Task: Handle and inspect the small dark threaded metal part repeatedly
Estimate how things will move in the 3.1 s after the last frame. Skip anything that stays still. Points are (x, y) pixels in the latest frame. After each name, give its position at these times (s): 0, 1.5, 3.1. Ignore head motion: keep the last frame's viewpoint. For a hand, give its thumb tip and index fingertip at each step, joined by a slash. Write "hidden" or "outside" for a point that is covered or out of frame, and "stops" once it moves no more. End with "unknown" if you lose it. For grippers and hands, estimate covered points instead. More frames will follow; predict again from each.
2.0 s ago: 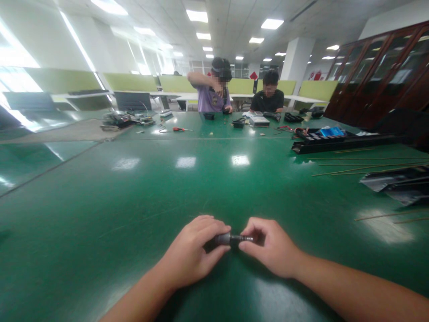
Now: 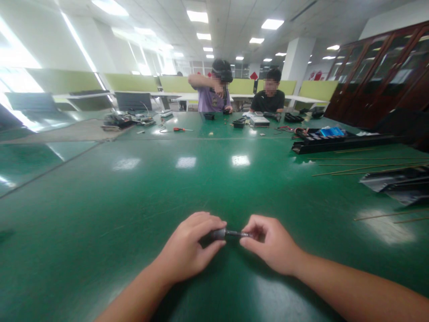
dark cylindrical metal part with shaft: (219, 234) (216, 233) (186, 194)
left hand: (221, 241)/(227, 229) (218, 238)/(224, 228) (193, 197)/(190, 190)

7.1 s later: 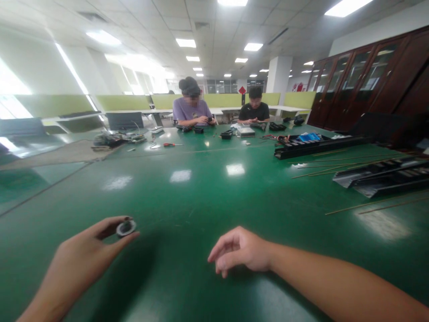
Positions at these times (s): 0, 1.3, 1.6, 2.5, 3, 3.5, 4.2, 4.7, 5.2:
right hand: (216, 270)/(211, 262) (223, 256)/(216, 244) (225, 254)/(216, 245) (222, 254)/(218, 250) (220, 252)/(219, 251) (220, 251)/(219, 251) (220, 250)/(219, 249) (221, 250)/(220, 249) (221, 251)/(222, 249)

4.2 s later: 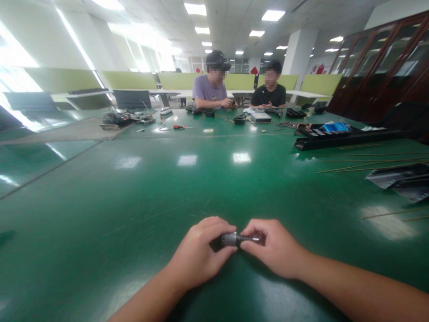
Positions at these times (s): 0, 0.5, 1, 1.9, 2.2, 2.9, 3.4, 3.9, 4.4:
dark cylindrical metal part with shaft: (231, 240) (230, 238) (229, 238) (228, 237) (227, 236) (224, 234) (223, 232) (221, 230) (220, 229)
small dark coil spring: (246, 239) (246, 238) (247, 238) (247, 237) (248, 236) (248, 234) (250, 233) stops
left hand: (233, 246)/(238, 234) (232, 245)/(237, 233) (232, 244)/(237, 233) (230, 243)/(235, 232) (230, 242)/(235, 231) (227, 240)/(232, 228) (226, 238)/(231, 225) (224, 237)/(229, 225) (223, 236)/(228, 223)
right hand: (244, 246)/(241, 244) (244, 245)/(243, 245) (244, 246)/(245, 245) (245, 245)/(247, 244) (245, 243)/(247, 243) (246, 242)/(247, 241) (246, 240)/(248, 239) stops

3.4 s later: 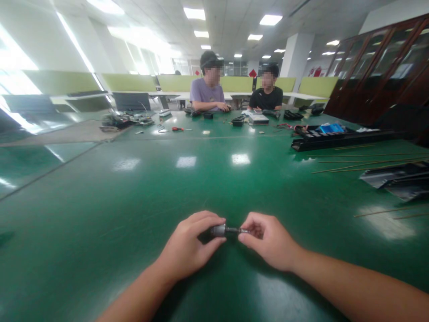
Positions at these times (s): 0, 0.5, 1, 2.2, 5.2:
dark cylindrical metal part with shaft: (219, 231) (217, 229) (216, 228) (207, 213) hidden
left hand: (221, 237)/(226, 224) (220, 236)/(225, 224) (218, 234)/(223, 222) (212, 219)/(210, 209) unknown
right hand: (241, 238)/(243, 237) (241, 237)/(243, 236) (241, 236)/(244, 236) (243, 236)/(247, 234) (240, 278)/(225, 262)

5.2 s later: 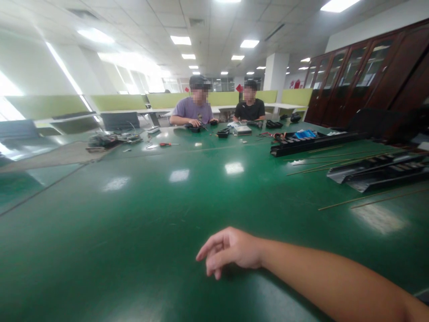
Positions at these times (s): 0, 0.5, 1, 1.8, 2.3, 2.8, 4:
dark cylindrical metal part with shaft: hidden hidden (126, 224) (199, 248) stops
small dark coil spring: hidden hidden (121, 221) (214, 245) stops
right hand: (205, 272)/(198, 263) (205, 275)/(196, 264) (206, 266)/(200, 258) (216, 258)/(209, 243) (215, 258)/(209, 248) (213, 257)/(209, 249) (210, 254)/(209, 254)

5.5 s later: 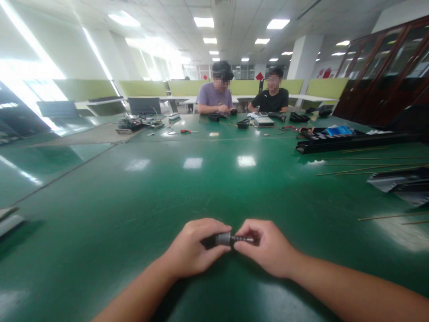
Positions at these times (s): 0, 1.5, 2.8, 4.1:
dark cylindrical metal part with shaft: (225, 240) (222, 237) (219, 234) (217, 231)
small dark coil spring: (241, 239) (243, 237) (243, 234) (246, 232)
left hand: (227, 249)/(231, 234) (224, 246)/(229, 230) (223, 242)/(227, 227) (220, 239)/(223, 225)
right hand: (236, 246)/(237, 245) (238, 243)/(240, 243) (239, 241)/(241, 240) (240, 239)/(242, 237)

